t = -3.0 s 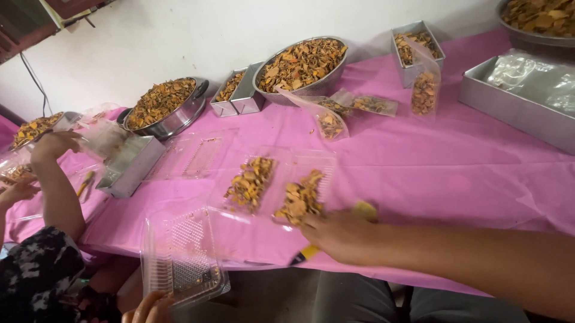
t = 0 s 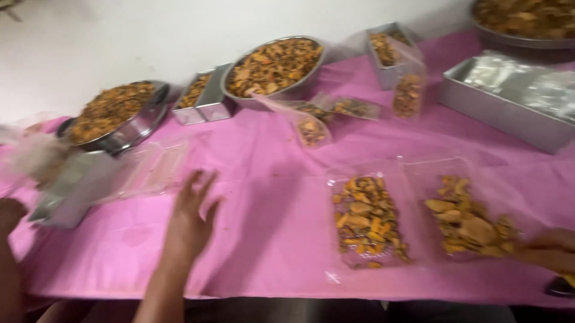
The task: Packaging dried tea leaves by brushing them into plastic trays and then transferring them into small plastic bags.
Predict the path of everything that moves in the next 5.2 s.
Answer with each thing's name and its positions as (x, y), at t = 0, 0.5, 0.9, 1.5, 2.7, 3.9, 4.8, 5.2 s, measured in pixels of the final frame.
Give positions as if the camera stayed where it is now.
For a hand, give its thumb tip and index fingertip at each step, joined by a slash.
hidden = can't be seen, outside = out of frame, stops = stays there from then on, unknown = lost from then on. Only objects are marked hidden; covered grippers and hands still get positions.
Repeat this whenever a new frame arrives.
yellow-handled brush: (566, 281) (552, 259) (494, 131) (384, 172) (404, 159) (387, 169) (377, 191) (396, 173)
open clear clamshell tray of dried leaves: (415, 218) (418, 205) (432, 210) (420, 204) (429, 211) (419, 209) (425, 208) (428, 207)
left hand: (219, 199)/(214, 174) (394, 272)/(419, 250) (393, 266)/(410, 254) (348, 254)/(319, 216) (345, 246)/(329, 218) (333, 245)/(324, 216) (339, 245)/(328, 216) (341, 244)/(327, 217)
right hand: (547, 268)/(515, 258) (556, 259)/(502, 241) (476, 113)/(455, 135) (382, 184)/(369, 173) (393, 173)/(383, 165) (380, 183)/(376, 186) (372, 209)/(359, 204) (391, 184)/(380, 186)

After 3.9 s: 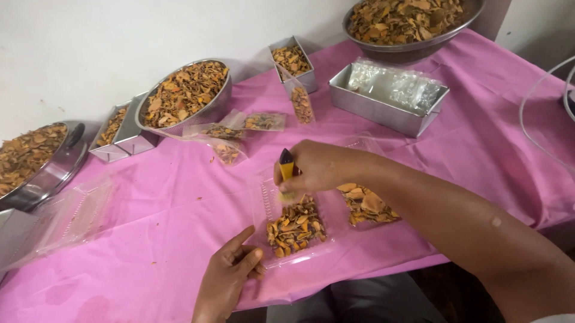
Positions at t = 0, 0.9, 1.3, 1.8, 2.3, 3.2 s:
yellow-handled brush: (287, 175) (282, 196) (295, 177) (297, 162) (294, 181) (294, 156)
left hand: (259, 253)/(251, 226) (262, 251)/(253, 226) (263, 250)/(253, 227) (264, 251)/(254, 227) (264, 250)/(255, 228) (291, 226)/(299, 209)
right hand: (282, 189)/(282, 192) (278, 215)/(269, 211) (290, 189)/(285, 191) (292, 176)/(288, 176) (290, 195)/(293, 201) (288, 169)/(279, 167)

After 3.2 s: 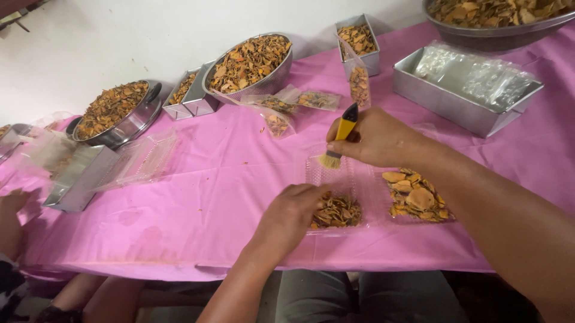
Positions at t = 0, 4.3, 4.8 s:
yellow-handled brush: (341, 135) (311, 142) (314, 139)
right hand: (333, 146)/(324, 143) (316, 159)/(323, 160) (318, 156)/(325, 159)

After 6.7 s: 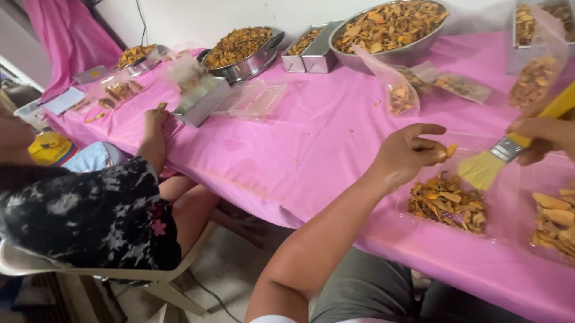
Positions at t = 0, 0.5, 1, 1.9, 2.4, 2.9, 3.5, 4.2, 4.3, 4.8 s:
yellow-handled brush: (526, 135) (552, 114) (570, 99) (514, 130) (504, 133) (505, 136) (500, 137) (514, 135) (512, 136) (521, 135)
slender dried leaf piece: (451, 151) (451, 146) (454, 135) (457, 163) (462, 166) stops
left hand: (445, 154)/(445, 134) (441, 147)/(449, 132) (450, 127)/(458, 122) (436, 195)/(446, 193) (436, 200)/(458, 204) (467, 216)/(477, 215) (454, 231)/(467, 222) (446, 215)/(460, 201) (448, 220)/(458, 205) (438, 207)/(465, 196)
right hand: (513, 125)/(515, 133) (547, 101)/(547, 99) (542, 98)/(538, 101) (502, 137)/(498, 134) (490, 142)/(491, 139) (493, 145)/(493, 145) (484, 140)/(496, 148) (494, 144)/(497, 144) (496, 144)/(496, 143) (502, 143)/(500, 139)

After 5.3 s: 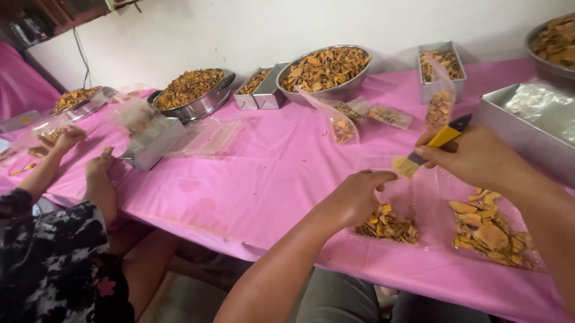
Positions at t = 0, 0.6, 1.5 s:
small orange dried leaf piece: (385, 209) (383, 197) (366, 185)
left hand: (365, 200)/(394, 177) (378, 198)/(379, 165) (365, 184)/(350, 150)
right hand: (422, 148)/(415, 150) (421, 149)/(416, 149) (410, 155)/(411, 162)

